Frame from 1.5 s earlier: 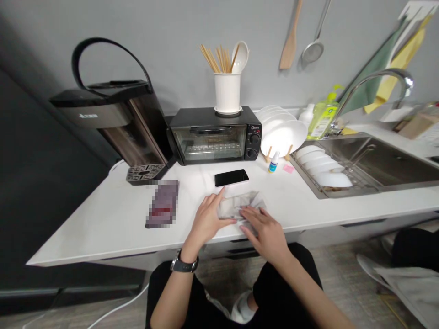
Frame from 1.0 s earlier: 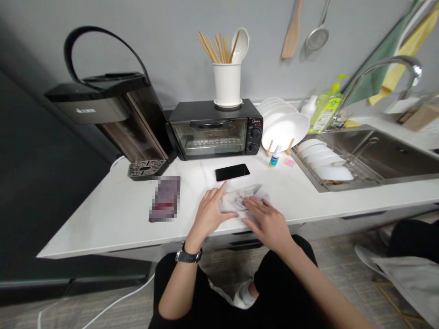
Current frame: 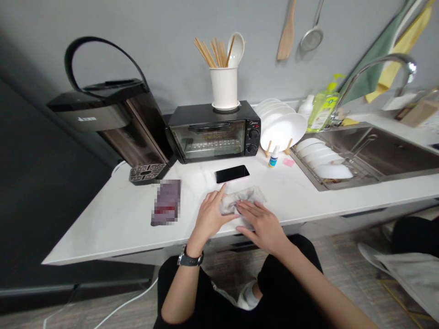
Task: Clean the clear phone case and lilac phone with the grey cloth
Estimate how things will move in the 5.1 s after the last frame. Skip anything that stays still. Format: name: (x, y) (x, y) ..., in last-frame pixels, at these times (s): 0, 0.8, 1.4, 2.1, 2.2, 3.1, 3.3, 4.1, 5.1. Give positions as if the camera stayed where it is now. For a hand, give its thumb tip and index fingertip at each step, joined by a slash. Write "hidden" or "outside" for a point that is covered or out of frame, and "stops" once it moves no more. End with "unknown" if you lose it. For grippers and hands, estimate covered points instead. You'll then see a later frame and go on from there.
grey cloth: (247, 199) (245, 194) (233, 200) (252, 200) (257, 197) (238, 203) (263, 194) (231, 202) (233, 200)
right hand: (236, 227)/(235, 205) (225, 216)/(233, 192) (217, 229)/(224, 197) (238, 225)/(239, 200) (241, 213)/(246, 191) (225, 239)/(230, 204) (241, 213)/(250, 190) (215, 235)/(221, 202) (219, 224)/(229, 195)

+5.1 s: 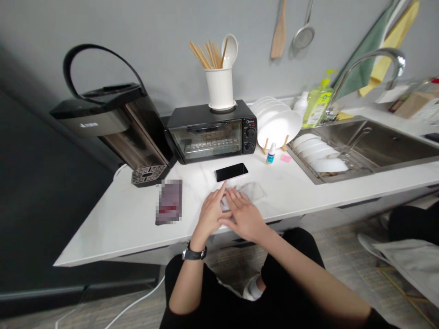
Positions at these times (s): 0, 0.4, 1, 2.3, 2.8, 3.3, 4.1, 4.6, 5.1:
grey cloth: (233, 197) (260, 192) (258, 191) (246, 192) (234, 197) (236, 199) (256, 191) (253, 190) (222, 204)
left hand: (232, 209)/(227, 181) (238, 211)/(229, 181) (238, 211)/(228, 181) (236, 211)/(227, 182) (235, 209)/(227, 181) (235, 210)/(228, 182) (237, 209)/(231, 190) (234, 205)/(232, 191) (228, 204)/(232, 205)
right hand: (221, 221)/(229, 194) (242, 207)/(247, 186) (238, 209)/(244, 185) (231, 211)/(238, 186) (225, 226)/(222, 202) (231, 222)/(228, 198) (255, 200)/(248, 191) (259, 190)/(253, 185) (228, 213)/(219, 197)

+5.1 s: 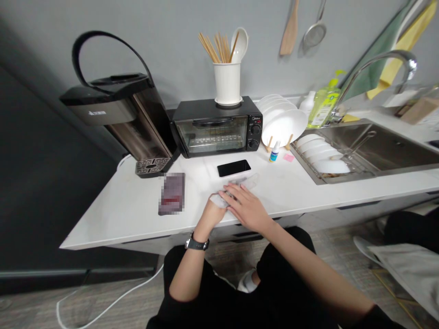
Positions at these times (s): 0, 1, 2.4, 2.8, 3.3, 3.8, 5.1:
grey cloth: (224, 197) (223, 198) (250, 186) (222, 201) (223, 199) (235, 190) (236, 193)
right hand: (229, 207)/(222, 190) (219, 219)/(223, 189) (238, 201)/(241, 177) (216, 223)/(217, 193) (215, 217)/(221, 189) (221, 210)/(228, 185) (230, 208)/(232, 183)

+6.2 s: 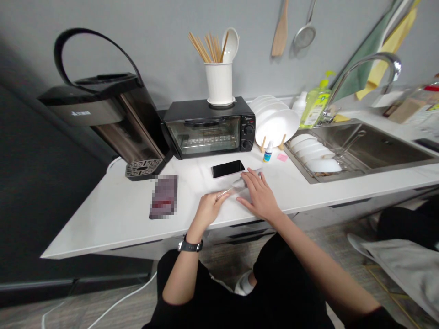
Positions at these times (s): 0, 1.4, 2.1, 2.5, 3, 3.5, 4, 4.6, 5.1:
grey cloth: (249, 183) (216, 203) (235, 191) (219, 198) (223, 198) (215, 196) (213, 197) (243, 189) (244, 189)
clear phone case: (236, 186) (235, 190) (235, 188) (235, 186) (236, 186) (236, 187) (235, 189) (237, 178) (231, 179)
right hand: (235, 201)/(238, 177) (212, 227)/(214, 194) (228, 205)/(229, 185) (213, 215)/(215, 192) (214, 212)/(219, 193) (205, 217)/(207, 194) (218, 207)/(208, 193) (243, 180)/(242, 176) (245, 183)/(241, 178)

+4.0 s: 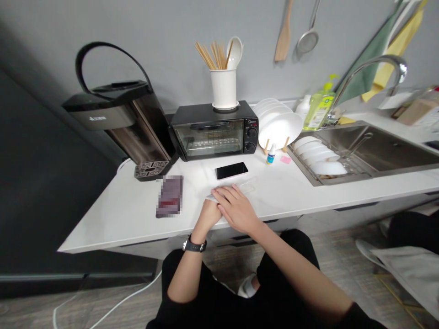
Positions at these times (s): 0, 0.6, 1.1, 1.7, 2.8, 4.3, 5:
grey cloth: (217, 196) (246, 189) (247, 190) (243, 184) (242, 185) (242, 189) (241, 185)
clear phone case: (238, 189) (240, 179) (234, 180) (231, 182) (228, 183) (229, 186) (228, 182)
left hand: (225, 201)/(228, 197) (247, 179)/(243, 161) (242, 191)/(240, 167) (235, 190)/(241, 170) (239, 194)/(243, 172) (241, 198)/(242, 173) (236, 190)/(237, 167)
right hand: (221, 206)/(212, 192) (246, 181)/(245, 176) (248, 184)/(244, 179) (245, 178)/(242, 180) (244, 175)/(240, 177) (244, 177)/(240, 177) (240, 184)/(242, 177)

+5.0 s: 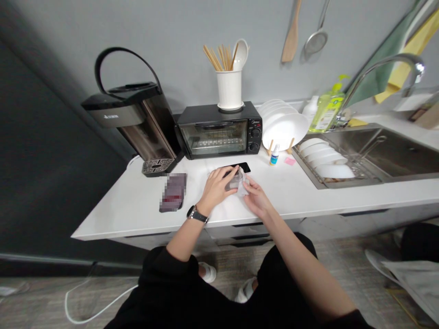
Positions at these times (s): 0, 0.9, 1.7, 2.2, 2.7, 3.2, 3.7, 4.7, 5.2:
left hand: (237, 189)/(239, 167) (241, 191)/(237, 166) (242, 194)/(241, 169) (244, 196)/(243, 170) (245, 198)/(244, 172) (244, 197)/(243, 172) (243, 194)/(241, 170) (241, 192)/(238, 169) (240, 191)/(237, 169)

